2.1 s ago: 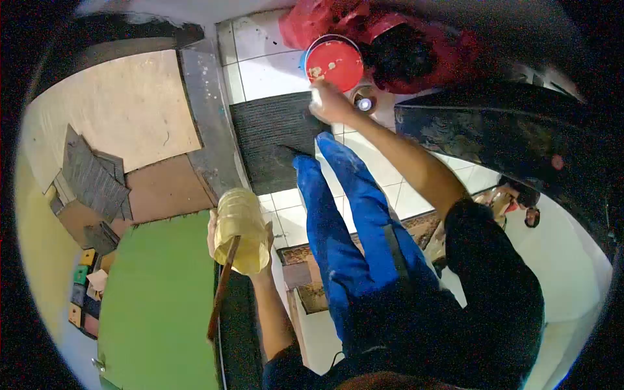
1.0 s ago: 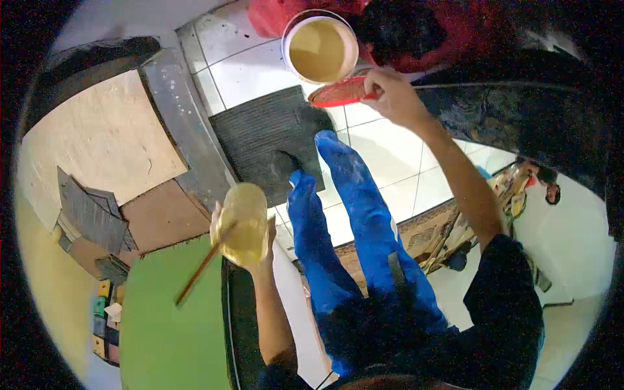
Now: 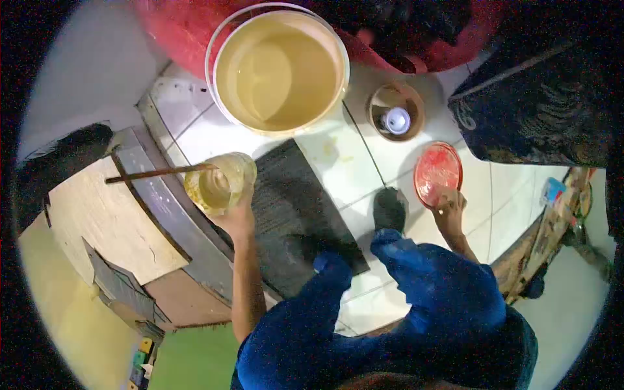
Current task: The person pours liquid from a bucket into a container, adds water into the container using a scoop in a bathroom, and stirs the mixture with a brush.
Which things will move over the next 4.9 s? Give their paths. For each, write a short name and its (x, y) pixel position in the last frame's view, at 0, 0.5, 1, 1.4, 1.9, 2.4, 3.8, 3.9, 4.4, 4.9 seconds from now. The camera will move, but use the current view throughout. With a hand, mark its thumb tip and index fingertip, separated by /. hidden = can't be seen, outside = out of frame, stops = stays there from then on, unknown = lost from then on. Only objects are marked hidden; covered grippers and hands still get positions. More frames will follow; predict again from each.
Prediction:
paint-stained plastic container: (219, 183) (218, 168) (216, 168) (218, 168) (222, 166) (231, 174) (298, 169) (300, 172) (307, 170) (311, 166)
wooden-handled brush: (164, 173) (180, 153) (177, 158) (175, 160) (186, 151) (196, 157) (280, 124) (282, 124) (290, 124) (298, 116)
paint bucket with handle: (280, 71) (280, 71) (280, 70) (287, 77) (295, 97) (293, 92) (350, 140) (352, 148) (361, 169) (357, 176)
left hand: (251, 176)/(209, 168) (249, 159)/(203, 159) (248, 161)/(205, 161) (249, 162)/(204, 159) (254, 165)/(206, 163) (267, 174)/(216, 169) (323, 176)/(266, 165) (326, 176)/(269, 166) (330, 176)/(275, 165) (336, 176)/(279, 161)
right hand: (436, 205)/(439, 193) (422, 189)/(426, 177) (328, 38)/(339, 35) (343, 61)/(352, 45) (335, 69)/(353, 64) (304, 47)/(318, 52) (424, 83)/(450, 96) (429, 92)/(455, 105) (447, 117)/(474, 137) (455, 123)/(484, 147)

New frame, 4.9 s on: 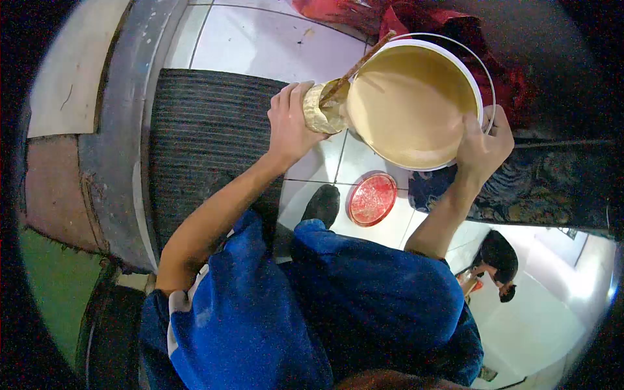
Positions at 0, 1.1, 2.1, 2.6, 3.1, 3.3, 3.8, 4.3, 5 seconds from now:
paint-stained plastic container: (326, 106) (321, 108) (316, 105) (310, 100) (293, 93) (289, 94) (275, 98) (280, 75) (302, 80)
wooden-handled brush: (356, 67) (346, 69) (336, 64) (328, 57) (291, 43) (286, 44) (265, 44) (285, 23) (318, 40)
paint bucket with handle: (414, 104) (412, 100) (412, 97) (409, 90) (393, 80) (388, 80) (379, 79) (371, 63) (375, 78)
left hand: (331, 130)/(311, 82) (326, 131)/(310, 84) (323, 125)/(306, 82) (319, 120)/(299, 77) (312, 116)/(280, 73) (309, 118)/(275, 74) (296, 124)/(257, 79) (294, 98)/(261, 56) (308, 95)/(287, 54)
right hand: (471, 112)/(480, 128) (474, 108)/(480, 119) (475, 106)/(483, 117) (474, 98)/(481, 109) (459, 87)/(461, 87) (456, 84)/(457, 87) (445, 84)/(448, 85) (419, 68)/(419, 63) (407, 72)/(406, 68)

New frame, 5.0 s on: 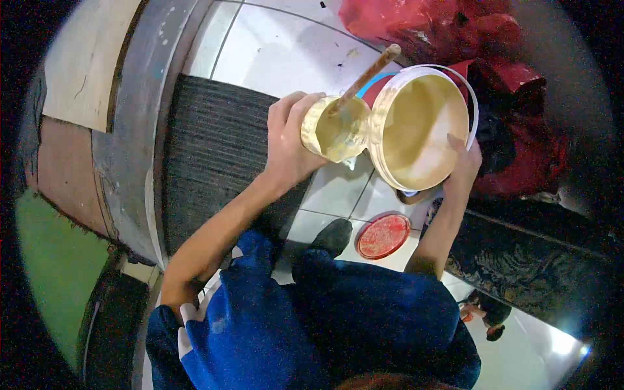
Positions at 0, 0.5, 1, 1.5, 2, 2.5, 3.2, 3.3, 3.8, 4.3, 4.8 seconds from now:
paint-stained plastic container: (335, 128) (339, 126) (340, 127) (336, 129) (339, 128) (340, 132) (332, 129) (333, 130) (331, 140) (304, 146) (296, 143)
wooden-handled brush: (363, 80) (353, 68) (364, 74) (364, 78) (358, 79) (359, 83) (340, 78) (345, 81) (334, 93) (254, 137) (239, 139)
left hand: (339, 143)/(322, 95) (348, 148)/(325, 99) (349, 151)/(323, 99) (349, 151)/(321, 101) (349, 151)/(319, 101) (347, 154)/(319, 106) (342, 154)/(312, 104) (342, 154)/(312, 104) (337, 159)/(315, 114) (322, 160)/(295, 120) (320, 163)/(294, 120)
right hand: (454, 134)/(455, 126) (416, 142)/(434, 85) (387, 164)/(383, 115) (337, 191)/(357, 126) (363, 151)/(372, 109) (355, 187)/(362, 141) (381, 177)/(380, 142) (383, 183)/(380, 153) (377, 223)/(392, 163) (317, 223)/(331, 187) (381, 159)/(384, 126)

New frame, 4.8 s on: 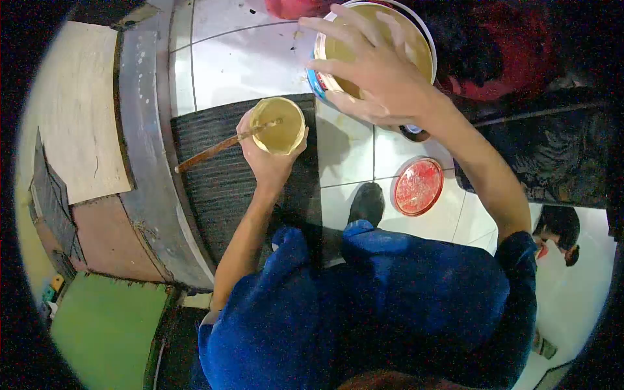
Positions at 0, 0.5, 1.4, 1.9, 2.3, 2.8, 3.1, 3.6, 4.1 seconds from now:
wooden-handled brush: (229, 143) (230, 144) (231, 143) (227, 150) (228, 150) (229, 149) (239, 159) (238, 156) (231, 147)
right hand: (337, 96)/(322, 69) (371, 116)/(357, 96) (375, 177)/(353, 162) (354, 132)/(351, 118) (361, 107)/(339, 88) (307, 167)/(292, 123) (327, 162)/(314, 129) (322, 172)/(318, 107) (347, 147)/(347, 122)

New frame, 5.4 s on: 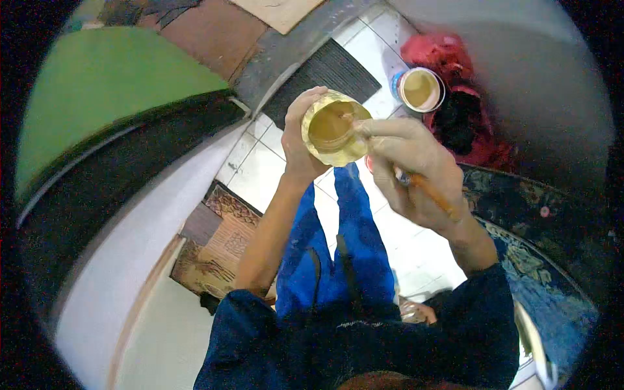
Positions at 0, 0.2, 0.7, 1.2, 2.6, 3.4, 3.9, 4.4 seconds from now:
paint-stained plastic container: (335, 129) (282, 194) (201, 308) (205, 355) (191, 356) (129, 328) (107, 310) (90, 287)
wooden-handled brush: (400, 173) (314, 283) (196, 364) (196, 389) (181, 377) (121, 342) (100, 323) (83, 295)
left hand: (357, 138)/(317, 97) (309, 190)/(250, 170) (218, 305)/(180, 303) (214, 354)/(191, 353) (188, 352)/(187, 355) (130, 328)/(128, 328) (108, 310)/(107, 310) (91, 286)/(90, 288)
right hand: (369, 165)/(366, 154) (301, 270)/(280, 283) (197, 357)/(187, 364) (203, 388)/outside (180, 375)/(179, 376) (123, 342)/(121, 341) (102, 325)/(99, 323) (85, 297)/(84, 295)

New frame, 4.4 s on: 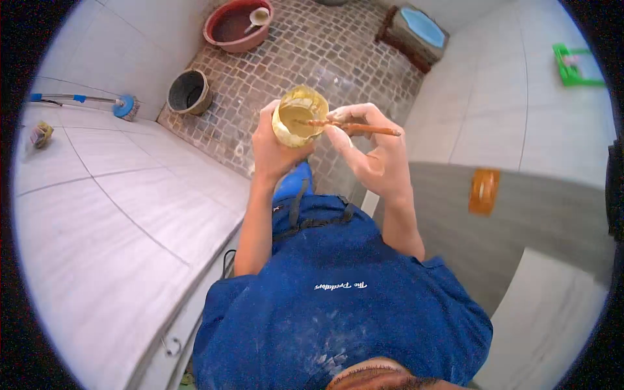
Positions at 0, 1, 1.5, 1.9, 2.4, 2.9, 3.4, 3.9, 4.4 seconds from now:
paint-stained plastic container: (300, 117) (258, 24) (254, 55) (259, 56) (265, 57) (268, 50) stops
wooden-handled brush: (349, 127) (276, 23) (272, 59) (275, 58) (278, 56) (281, 46) (286, 40) (284, 38) (286, 47)
white water scoop: hidden outside (257, 5) (255, 14) (254, 23) (264, 19) (266, 28) (264, 30) (263, 25)
left hand: (316, 137)/(287, 100) (269, 26)/(249, 20) (262, 56)/(249, 50) unknown
right hand: (332, 127)/(339, 115) (293, 23)/(292, 21) (272, 15)/(272, 11) unknown

